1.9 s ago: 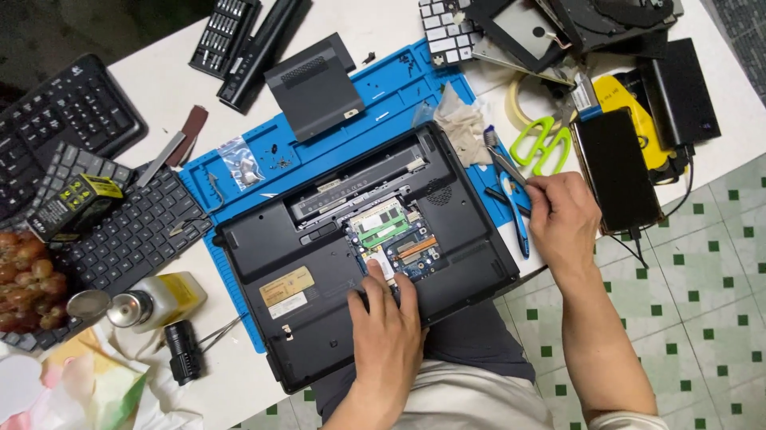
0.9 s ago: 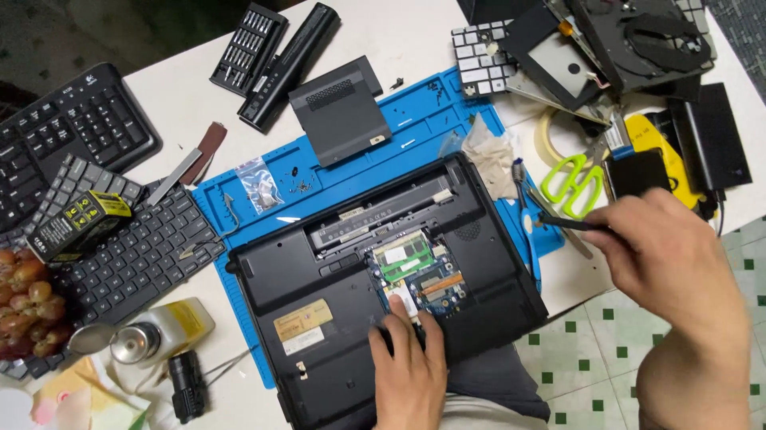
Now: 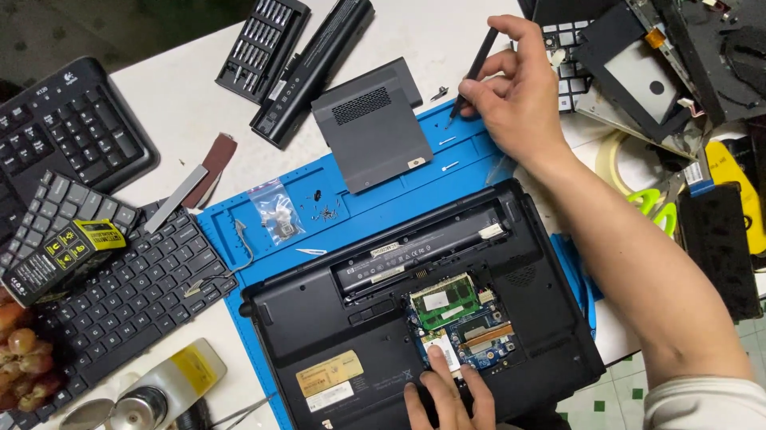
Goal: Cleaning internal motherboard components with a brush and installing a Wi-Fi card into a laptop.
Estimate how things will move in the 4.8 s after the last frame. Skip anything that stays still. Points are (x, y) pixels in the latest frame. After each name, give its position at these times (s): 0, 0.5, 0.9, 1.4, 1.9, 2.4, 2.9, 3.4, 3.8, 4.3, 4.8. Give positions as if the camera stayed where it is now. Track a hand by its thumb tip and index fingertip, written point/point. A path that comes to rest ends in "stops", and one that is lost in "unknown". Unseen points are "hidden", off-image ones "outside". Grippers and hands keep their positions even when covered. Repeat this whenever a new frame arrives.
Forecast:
black precision screwdriver: (474, 72) (483, 73) (543, 169) (535, 317) (516, 328) (514, 335) (539, 370) outside outside outside outside
tiny screw: (448, 127) (448, 131) hidden hidden hidden hidden hidden (450, 415) (437, 406) (436, 406) (437, 400)
left hand: (462, 372)/(466, 368) (464, 373)/(466, 367) (473, 379)/(467, 375) (462, 399)/(437, 362) (463, 394)/(451, 377) (459, 389)/(452, 380) (445, 411)/(448, 401) (429, 419)/(446, 412) (429, 413)/(447, 402) (428, 414)/(440, 403) (437, 412)/(448, 404)
right hand: (466, 83)/(492, 25) (475, 80)/(509, 24) (533, 180)/(576, 116) (531, 329)/(576, 278) (505, 345)/(547, 296) (500, 352)/(542, 302) (526, 381)/(589, 353) outside outside outside outside

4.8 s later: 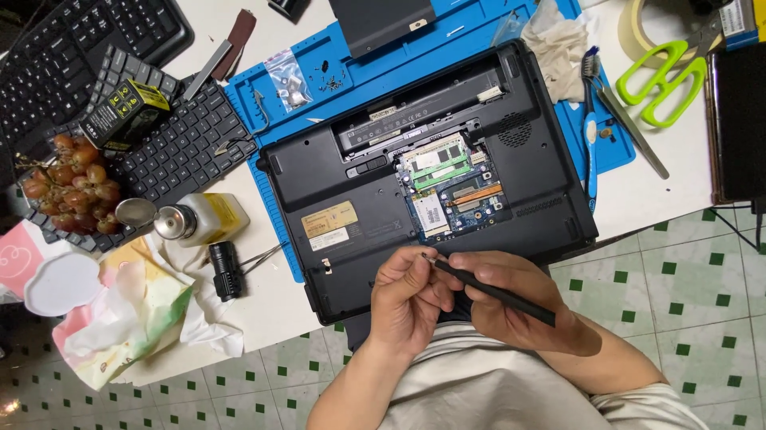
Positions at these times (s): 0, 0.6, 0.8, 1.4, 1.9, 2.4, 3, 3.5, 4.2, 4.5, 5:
black precision screwdriver: (493, 291) (497, 291) (498, 297) (497, 286) (515, 259) (583, 198) (500, 158) (470, 160) (467, 154) (464, 164) (444, 184)
tiny screw: (425, 257) (429, 256) (431, 256) (431, 249) (435, 244) (493, 187) (440, 163) (425, 164) hidden hidden hidden
left hand: (421, 262)/(433, 257) (418, 261)/(437, 255) (422, 264)/(437, 256) (428, 259)/(437, 248) (432, 254)/(444, 239) (456, 244)/(434, 203) (456, 238)/(434, 201) (454, 234)/(431, 199) (457, 243)/(432, 203) stops
right hand: (480, 294)/(478, 279) (475, 290)/(488, 274) (484, 293)/(538, 298) (506, 297)/(580, 296) (497, 261)/(603, 264) (577, 196)/(662, 200) (491, 168)/(548, 129) (465, 171)/(504, 130) (466, 171)/(492, 122) (464, 181)/(490, 139) (447, 196)/(457, 175)

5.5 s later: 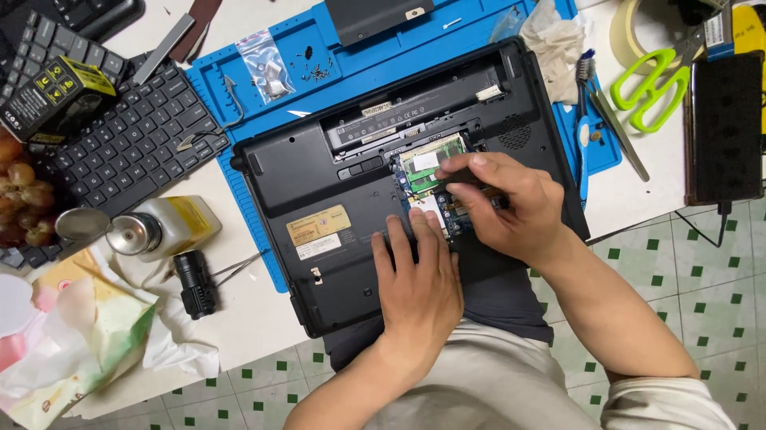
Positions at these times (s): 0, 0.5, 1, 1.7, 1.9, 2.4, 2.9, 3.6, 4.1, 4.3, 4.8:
black precision screwdriver: (455, 177) (441, 186) (435, 183) (439, 180) (435, 181) (444, 187) (442, 193) (462, 170) (580, 173) (583, 158) outside
left hand: (454, 250)/(431, 214) (453, 250)/(430, 215) (453, 249)/(429, 212) (454, 250)/(429, 211) (452, 249)/(428, 212) (454, 255)/(432, 216) (455, 251)/(430, 211) (453, 252)/(432, 212) (454, 259)/(438, 221) (454, 262)/(438, 225) (450, 266)/(433, 228)
right hand: (445, 184)/(465, 161) (433, 192)/(437, 174) (436, 188)/(446, 170) (436, 190)/(457, 166) (453, 188)/(445, 173) (431, 202)/(446, 198) (453, 194)/(430, 188) (445, 182)/(465, 139) (560, 175)/(640, 155) (575, 166)/(639, 136) outside

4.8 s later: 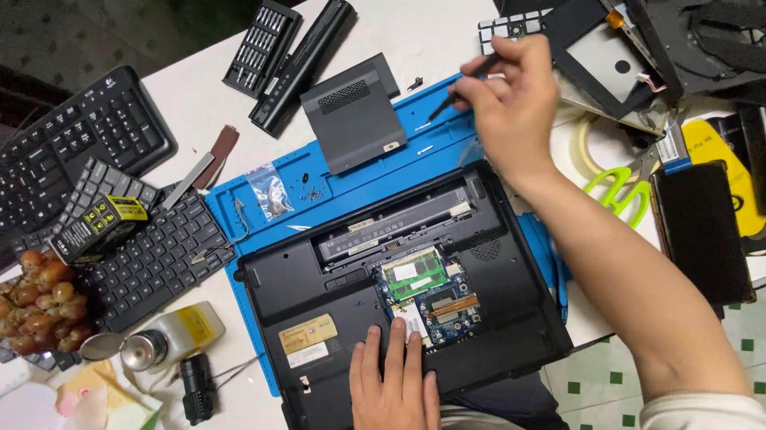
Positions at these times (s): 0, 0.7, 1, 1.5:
black precision screwdriver: (461, 88) (436, 69) (438, 70) (443, 69)
right hand: (462, 80)/(492, 52) (432, 60)/(450, 26) (435, 59)/(455, 26) (441, 59)/(460, 28)

